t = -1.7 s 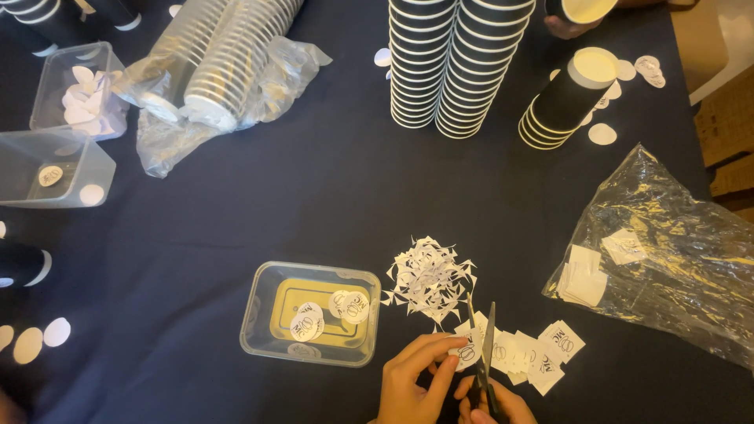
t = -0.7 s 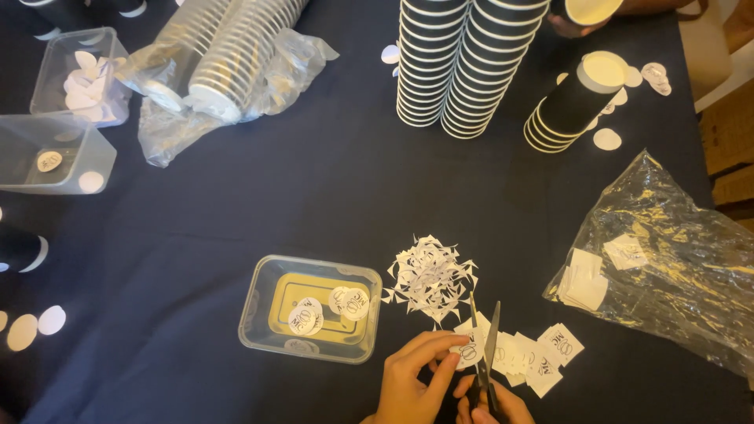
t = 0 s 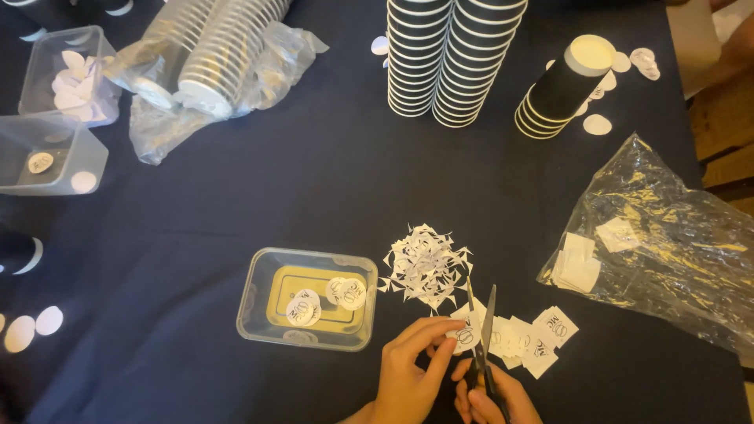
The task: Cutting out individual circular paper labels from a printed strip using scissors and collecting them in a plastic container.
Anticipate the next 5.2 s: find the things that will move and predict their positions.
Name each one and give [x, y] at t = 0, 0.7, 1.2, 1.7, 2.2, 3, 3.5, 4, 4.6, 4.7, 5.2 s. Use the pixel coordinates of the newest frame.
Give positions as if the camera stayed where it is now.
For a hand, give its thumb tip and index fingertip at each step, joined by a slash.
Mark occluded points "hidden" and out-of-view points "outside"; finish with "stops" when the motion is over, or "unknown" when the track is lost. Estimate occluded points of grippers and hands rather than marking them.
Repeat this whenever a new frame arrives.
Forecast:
left hand: [451, 340]/[464, 327] [451, 340]/[464, 329] [452, 341]/[464, 328] [455, 340]/[460, 322] [457, 343]/[461, 321] [455, 342]/[459, 321] [453, 336]/[452, 312] [447, 332]/[450, 311] [450, 336]/[446, 306] stops

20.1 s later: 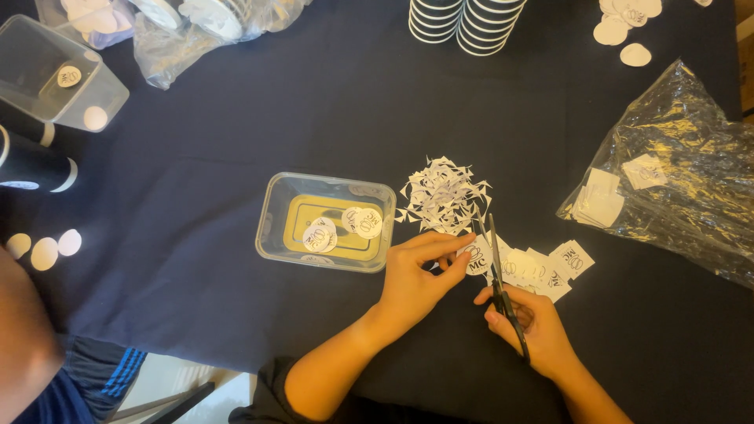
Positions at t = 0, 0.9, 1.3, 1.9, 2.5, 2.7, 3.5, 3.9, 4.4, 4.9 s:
white paper label with MC logo: [475, 256] [474, 256] [474, 252] [478, 258] [478, 258] [477, 258] [463, 247] [465, 244] [470, 250] [474, 253]
right hand: [483, 314]/[479, 308] [484, 311]/[482, 310] [488, 318]/[471, 317] [482, 315]/[476, 309] [483, 313]/[478, 309] [483, 313]/[479, 310] [479, 317]/[468, 311] stops

